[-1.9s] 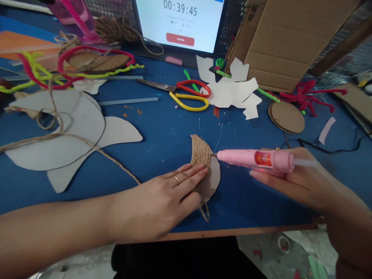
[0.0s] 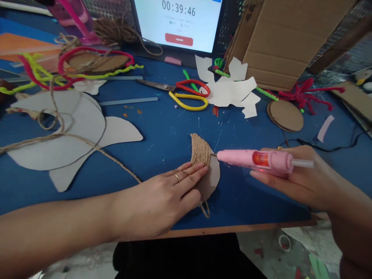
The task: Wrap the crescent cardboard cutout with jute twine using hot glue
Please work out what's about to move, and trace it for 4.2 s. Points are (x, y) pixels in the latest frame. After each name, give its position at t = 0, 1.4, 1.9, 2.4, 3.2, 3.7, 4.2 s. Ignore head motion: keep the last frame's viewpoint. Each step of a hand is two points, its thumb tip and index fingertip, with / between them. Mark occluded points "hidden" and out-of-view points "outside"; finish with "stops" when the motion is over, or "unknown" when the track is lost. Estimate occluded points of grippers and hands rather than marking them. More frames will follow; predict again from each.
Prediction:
pink hot glue gun: (257, 160) (258, 171) (271, 158) (288, 141) (274, 136) stops
jute twine strand: (205, 210) (205, 210) (205, 210) (205, 210) (211, 203) (223, 200) (217, 183)
left hand: (189, 201)/(199, 199) (186, 197)/(191, 200) (187, 197)/(194, 198) (187, 197)/(191, 201) (197, 212)/(202, 206) (192, 205)/(211, 200) (186, 199)/(208, 194)
right hand: (254, 172)/(268, 177) (254, 185)/(274, 190) unknown

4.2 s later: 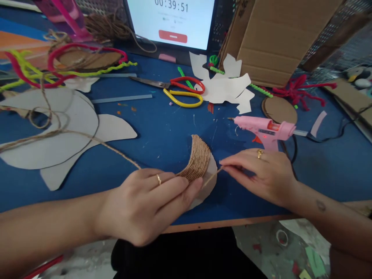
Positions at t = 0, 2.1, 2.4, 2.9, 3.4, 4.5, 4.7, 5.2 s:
jute twine strand: (212, 177) (204, 175) (205, 172) (208, 163) (209, 163) stops
left hand: (179, 194)/(202, 188) (181, 210)/(193, 206) (185, 210)/(197, 204) (193, 203)/(200, 196) (188, 208)/(201, 199) (187, 207)/(202, 196) (187, 207)/(198, 199) (187, 207)/(198, 199)
right hand: (226, 166)/(221, 167) (215, 159)/(211, 157) (218, 160)/(210, 157) (218, 159)/(211, 158) (217, 159)/(210, 157) (211, 161)/(211, 156) stops

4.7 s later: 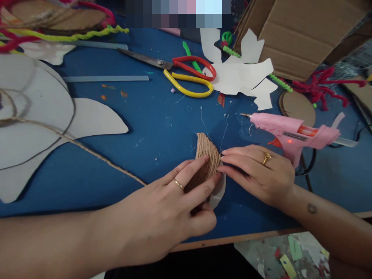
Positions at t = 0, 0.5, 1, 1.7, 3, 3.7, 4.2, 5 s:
jute twine strand: (219, 165) (219, 165) (219, 166) (219, 166) (215, 176) (215, 175) (215, 173) (215, 177)
left hand: (190, 220)/(203, 212) (189, 220)/(204, 212) (190, 221)/(203, 212) (188, 219)/(207, 210) (200, 232)/(201, 222) (200, 229)/(200, 220) (198, 227)/(196, 218) (190, 224)/(205, 215)
right hand: (222, 167)/(224, 160) (222, 167)/(222, 158) (220, 166)/(222, 157) (222, 165)/(223, 158) (213, 181)/(220, 157) (213, 180)/(220, 158) (215, 178)/(220, 159) (210, 187)/(220, 161)

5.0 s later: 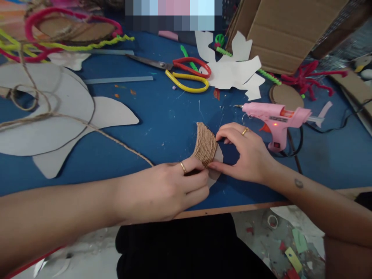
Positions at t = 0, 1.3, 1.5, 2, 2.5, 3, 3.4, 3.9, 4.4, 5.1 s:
right hand: (208, 166)/(216, 143) (207, 162)/(217, 144) (210, 151)/(217, 144) (213, 140)/(217, 143) (230, 134)/(228, 136) (224, 166)/(217, 161) (220, 176)/(223, 176) (216, 187)/(223, 184) (219, 180)/(226, 179) (223, 155)/(216, 146)

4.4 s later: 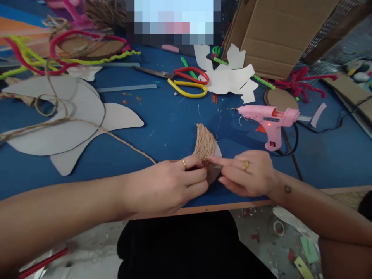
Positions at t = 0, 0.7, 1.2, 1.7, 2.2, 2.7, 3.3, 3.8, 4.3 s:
jute twine strand: (212, 153) (212, 155) (212, 154) (211, 153) (212, 154) (206, 160) (208, 157) (210, 155) (209, 154)
left hand: (195, 188)/(204, 188) (195, 188)/(202, 190) (194, 189)/(202, 189) (197, 188)/(204, 189) (197, 188)/(203, 187) (193, 171)/(198, 175) (205, 152)/(202, 155) (208, 144)/(202, 151) (207, 143)/(201, 149)
right hand: (218, 176)/(225, 176) (222, 153)/(215, 145) (224, 154)/(215, 148) (220, 174)/(224, 174) (216, 183)/(222, 181) (227, 170)/(226, 175) (295, 137)/(312, 136) (262, 129)/(257, 128) unknown

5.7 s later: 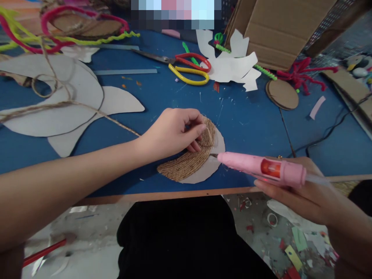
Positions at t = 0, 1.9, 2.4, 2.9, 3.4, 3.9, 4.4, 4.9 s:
pink hot glue gun: (263, 168) (259, 174) (287, 147) (319, 117) (272, 123) (273, 120) stops
jute twine strand: (210, 139) (211, 139) (211, 140) (212, 141) (213, 147) (212, 150) (209, 153) (209, 153)
left hand: (206, 129)/(202, 135) (204, 130)/(202, 136) (205, 130)/(202, 136) (206, 136)/(206, 140) (203, 164)/(209, 162) (206, 170)/(200, 171) (201, 173)/(200, 173) (202, 171)/(204, 171)
right hand: (258, 178)/(281, 191) (254, 184)/(270, 193) unknown

